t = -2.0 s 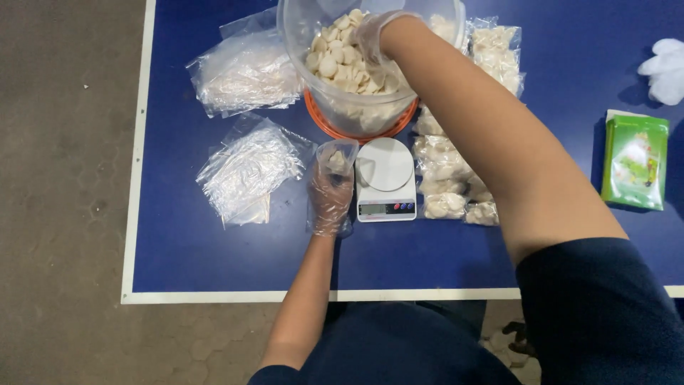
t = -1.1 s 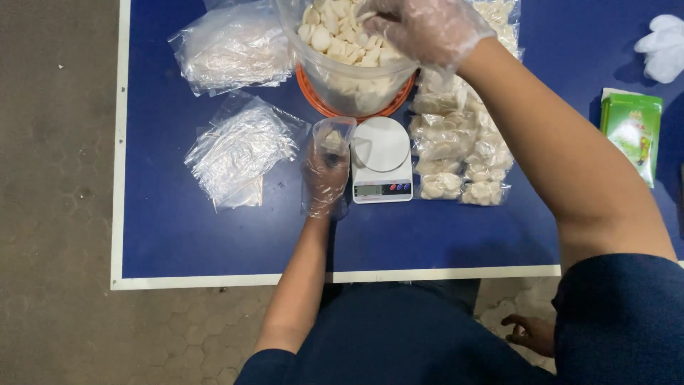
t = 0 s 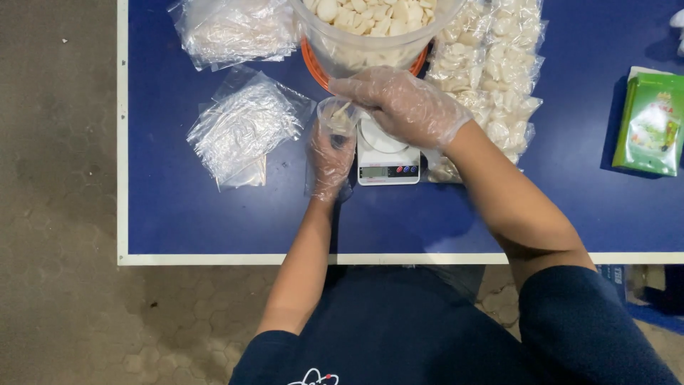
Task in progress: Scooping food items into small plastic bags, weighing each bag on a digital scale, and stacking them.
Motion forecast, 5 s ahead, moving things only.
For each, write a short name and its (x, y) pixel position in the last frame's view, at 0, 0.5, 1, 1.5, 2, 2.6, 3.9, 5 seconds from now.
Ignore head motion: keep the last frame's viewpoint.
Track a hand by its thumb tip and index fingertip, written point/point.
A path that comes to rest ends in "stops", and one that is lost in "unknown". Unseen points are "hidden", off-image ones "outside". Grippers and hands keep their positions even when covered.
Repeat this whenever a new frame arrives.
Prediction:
right hand: (363, 105)/(332, 83) (350, 62)/(339, 39) unknown

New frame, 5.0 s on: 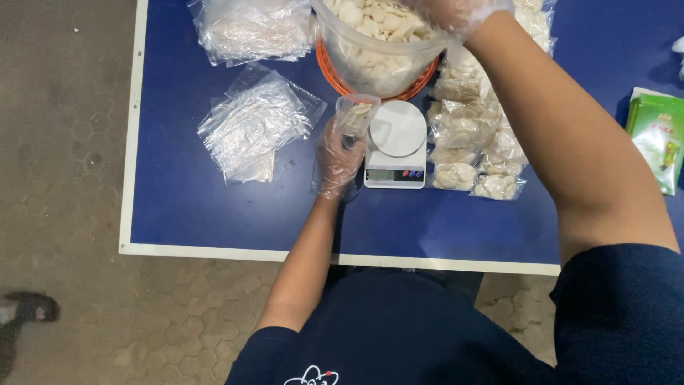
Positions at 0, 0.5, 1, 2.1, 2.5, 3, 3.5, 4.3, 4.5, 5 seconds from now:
small clear plastic bag of crackers: (356, 115) (353, 120) (352, 122) (401, 194) (416, 186) (423, 212) (409, 193) (401, 128) stops
left hand: (364, 134)/(344, 111) (362, 131)/(347, 110) (361, 132)/(348, 115) (410, 202)/(404, 151) (420, 200)/(419, 176) (420, 205)/(415, 182) (413, 209)/(403, 172) (397, 130)/(378, 105) (371, 130)/(341, 102) (343, 158)/(321, 141)

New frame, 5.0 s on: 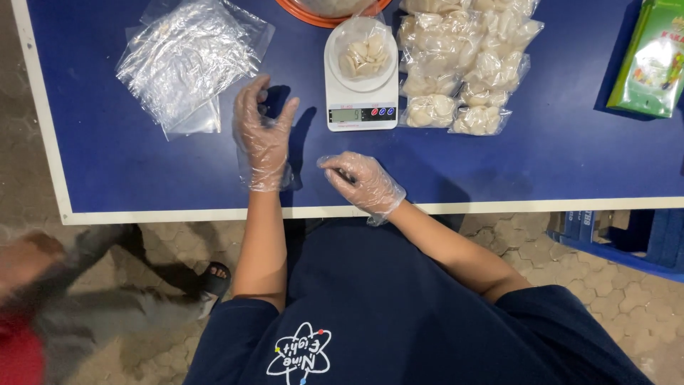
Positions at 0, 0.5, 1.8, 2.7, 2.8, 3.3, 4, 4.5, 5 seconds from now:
small clear plastic bag of crackers: (363, 53) (363, 53) (365, 51) (364, 114) (377, 112) (373, 96) (347, 91) (357, 95) (353, 135)
left hand: (297, 98)/(267, 78) (297, 80)/(275, 62) (374, 76)/(348, 15) (360, 137)/(364, 132) (368, 145)/(362, 141) (387, 109)/(369, 87) (341, 89)/(332, 69) (356, 106)/(351, 88) (366, 142)/(355, 120)
right hand: (326, 171)/(320, 166) (330, 172)/(321, 165) (331, 170)/(327, 165) (361, 121)/(368, 98) (373, 91)/(380, 81) (410, 80)/(450, 16) (366, 98)/(389, 105) (387, 99)/(409, 90) (387, 143)/(397, 123)

